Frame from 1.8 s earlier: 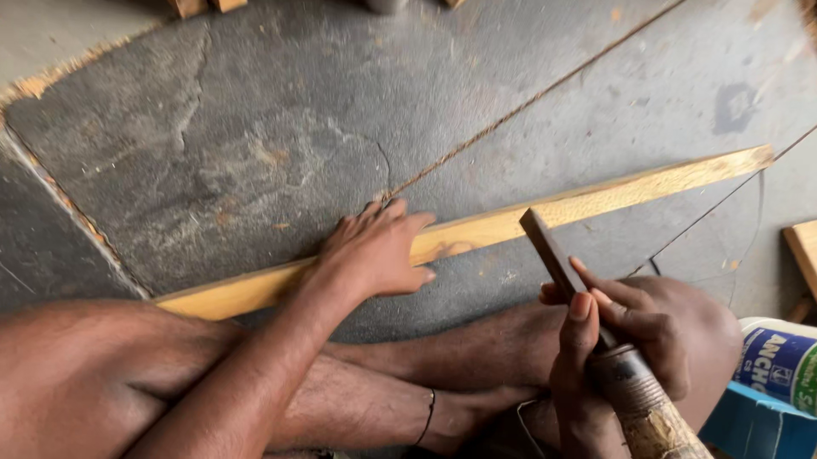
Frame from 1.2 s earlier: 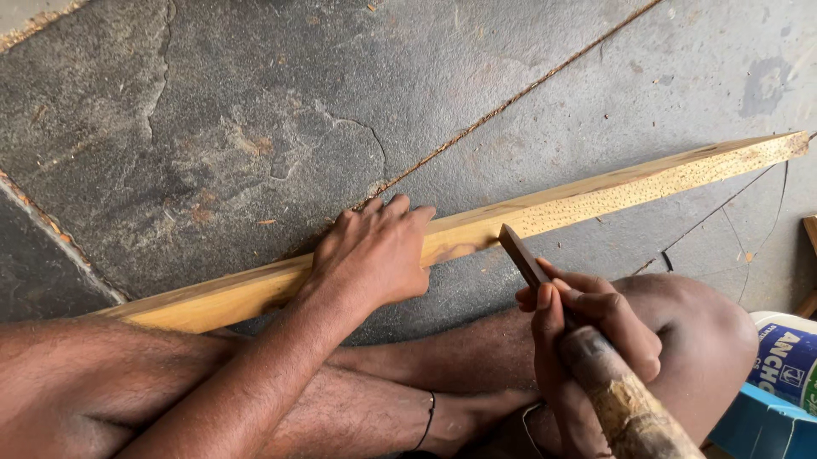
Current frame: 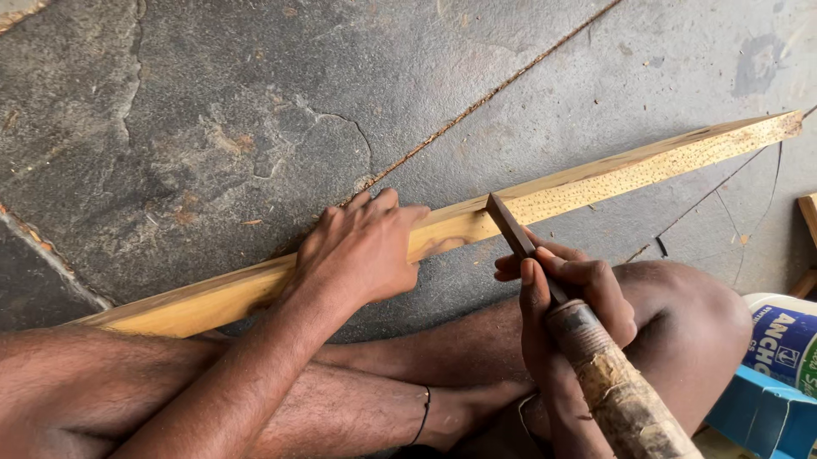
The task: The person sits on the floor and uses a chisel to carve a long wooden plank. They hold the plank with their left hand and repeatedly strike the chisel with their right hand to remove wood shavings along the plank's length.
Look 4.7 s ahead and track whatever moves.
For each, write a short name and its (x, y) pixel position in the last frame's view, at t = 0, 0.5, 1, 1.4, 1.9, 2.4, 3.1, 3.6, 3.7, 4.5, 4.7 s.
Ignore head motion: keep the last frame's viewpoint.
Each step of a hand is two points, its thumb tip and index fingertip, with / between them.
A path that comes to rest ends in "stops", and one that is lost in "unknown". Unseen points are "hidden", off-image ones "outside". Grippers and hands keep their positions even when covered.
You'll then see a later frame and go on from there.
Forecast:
wooden-handled chisel: (578, 331) (589, 336) (659, 421) (676, 439) (599, 337) (596, 332) (579, 328) (593, 315) (636, 347) (655, 394) (593, 329)
right hand: (533, 254)/(545, 253) (546, 260)/(556, 256) (552, 259)/(559, 255) (554, 263)/(559, 256) (555, 265)/(561, 269) (568, 269)/(563, 265) (541, 246)/(550, 249) (558, 242)/(566, 244) (577, 235)/(579, 223) (565, 268)/(570, 268) (563, 262)/(571, 262)

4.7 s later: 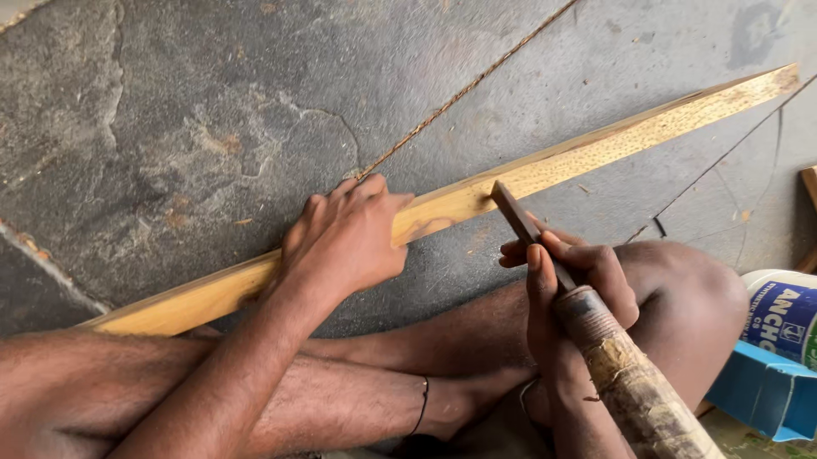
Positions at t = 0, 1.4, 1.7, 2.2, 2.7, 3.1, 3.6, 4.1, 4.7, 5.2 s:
long yellow wooden plank: (415, 217) (421, 204) (417, 206) (421, 212) (451, 199) (452, 199) (466, 196) stops
wooden-handled chisel: (586, 316) (635, 327) (675, 363) (678, 317) (651, 347) (605, 320) (755, 346) (634, 302) (709, 372) (612, 295)
left hand: (390, 240)/(405, 200) (394, 234)/(411, 194) (393, 233)/(408, 195) (381, 261)/(379, 180) (395, 247)/(385, 221) (386, 241)/(408, 190) (427, 245)/(417, 177) (420, 240)/(410, 177) (420, 237)/(404, 199) (419, 234)/(405, 200)
right hand: (555, 249)/(563, 249) (564, 234)/(568, 235) (630, 198)/(613, 182) (631, 246)/(649, 240) (594, 272)/(621, 269) (559, 264)/(579, 277) (654, 224)/(685, 241) (550, 255)/(567, 277) (568, 244)/(588, 267) (562, 248)/(574, 260)

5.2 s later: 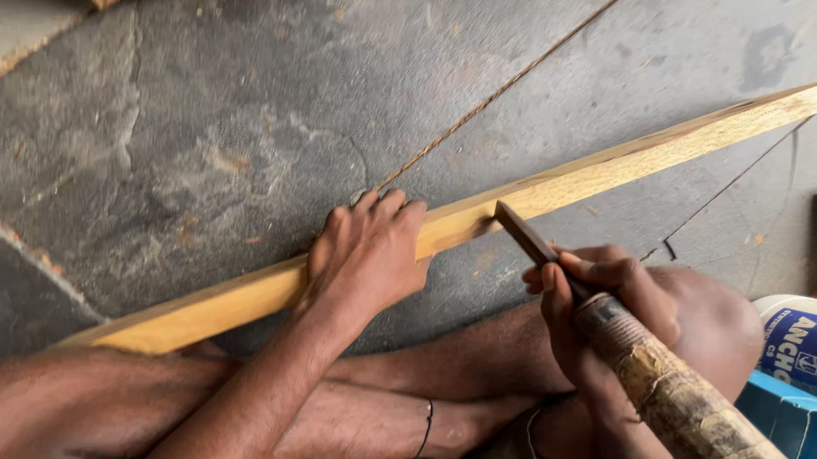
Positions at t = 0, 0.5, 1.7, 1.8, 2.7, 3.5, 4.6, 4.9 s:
wooden-handled chisel: (610, 326) (606, 333) (607, 321) (646, 348) (660, 373) (618, 323) (667, 353) (657, 337)
left hand: (420, 257)/(407, 223) (419, 262)/(403, 231) (422, 257)/(404, 220) (421, 253)/(403, 221) (420, 246)/(403, 215) (419, 253)/(409, 205) (421, 258)/(415, 201) (420, 257)/(415, 196)
right hand: (561, 278)/(572, 290) (541, 215)/(556, 228) (563, 270)/(578, 276) (613, 288)/(626, 290) (589, 286)/(601, 284) (566, 259)/(581, 278) (557, 239)/(579, 250) (575, 253)/(592, 255)

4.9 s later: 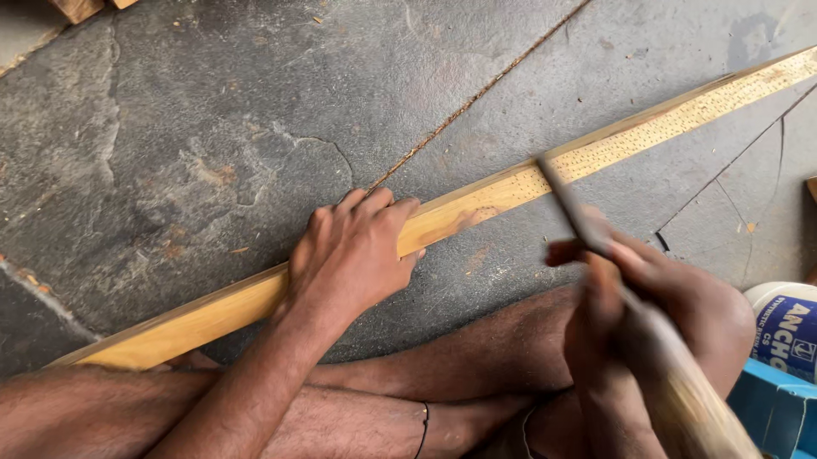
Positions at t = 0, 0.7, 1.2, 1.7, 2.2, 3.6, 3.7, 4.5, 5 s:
wooden-handled chisel: (648, 342) (632, 324) (704, 385) (618, 325) (636, 327) (613, 308) (624, 306) (632, 307) (712, 378)
right hand: (566, 255)/(584, 258) (576, 238)/(580, 237) (660, 286)/(666, 276) (553, 247)/(569, 250) (592, 269)/(603, 273) (555, 236)/(565, 223) (569, 196)/(585, 209) (572, 230)/(592, 237) (649, 262)/(663, 255)

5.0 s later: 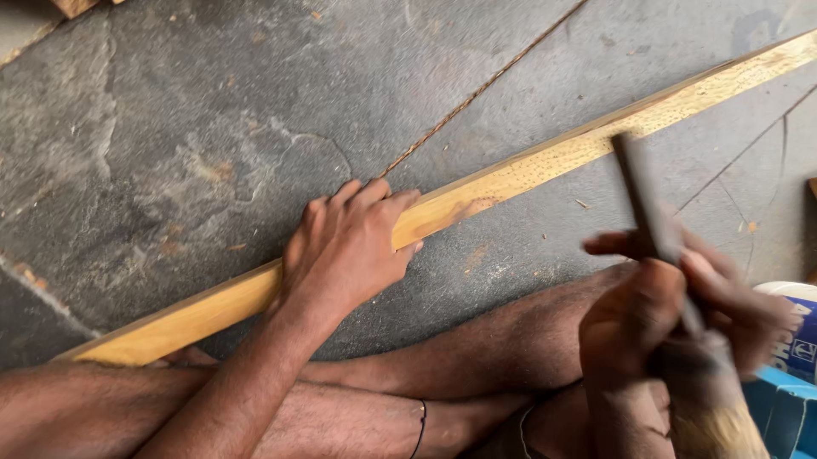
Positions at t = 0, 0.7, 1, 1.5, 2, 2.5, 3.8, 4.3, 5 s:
long yellow wooden plank: (447, 204) (446, 207) (445, 203) (447, 203) (453, 197) (446, 202) (453, 197) (487, 188) (489, 189)
wooden-handled chisel: (698, 367) (678, 348) (628, 312) (695, 355) (619, 297) (616, 297) (673, 302) (615, 314) (650, 366)
left hand: (412, 250)/(409, 193) (411, 253)/(410, 193) (411, 250)/(407, 192) (412, 250)/(408, 196) (415, 247)/(408, 190) (412, 246)/(408, 188) (372, 273)/(361, 213) (399, 253)/(399, 176) (409, 251)/(396, 190)
right hand: (635, 254)/(650, 247) (628, 265)/(628, 268) (581, 271)/(593, 280) (640, 248)/(638, 238) (563, 230)/(581, 228) (555, 219)/(575, 230) (620, 254)/(650, 241) (562, 264)/(577, 267) (577, 272)/(591, 278)

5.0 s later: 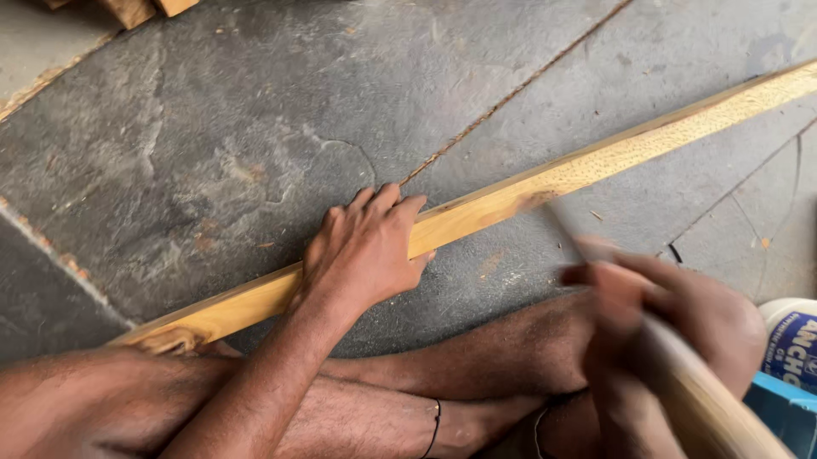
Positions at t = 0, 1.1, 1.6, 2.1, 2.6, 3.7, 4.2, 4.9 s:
wooden-handled chisel: (654, 349) (656, 352) (689, 375) (586, 297) (597, 297) (603, 315) (600, 313) (598, 308)
right hand: (586, 265)/(598, 274) (605, 269)/(609, 284) (626, 295)/(619, 297) (525, 242)/(534, 233) (556, 235)/(566, 244) (563, 251)/(572, 253) (552, 243)/(564, 249) (544, 223)/(554, 239)

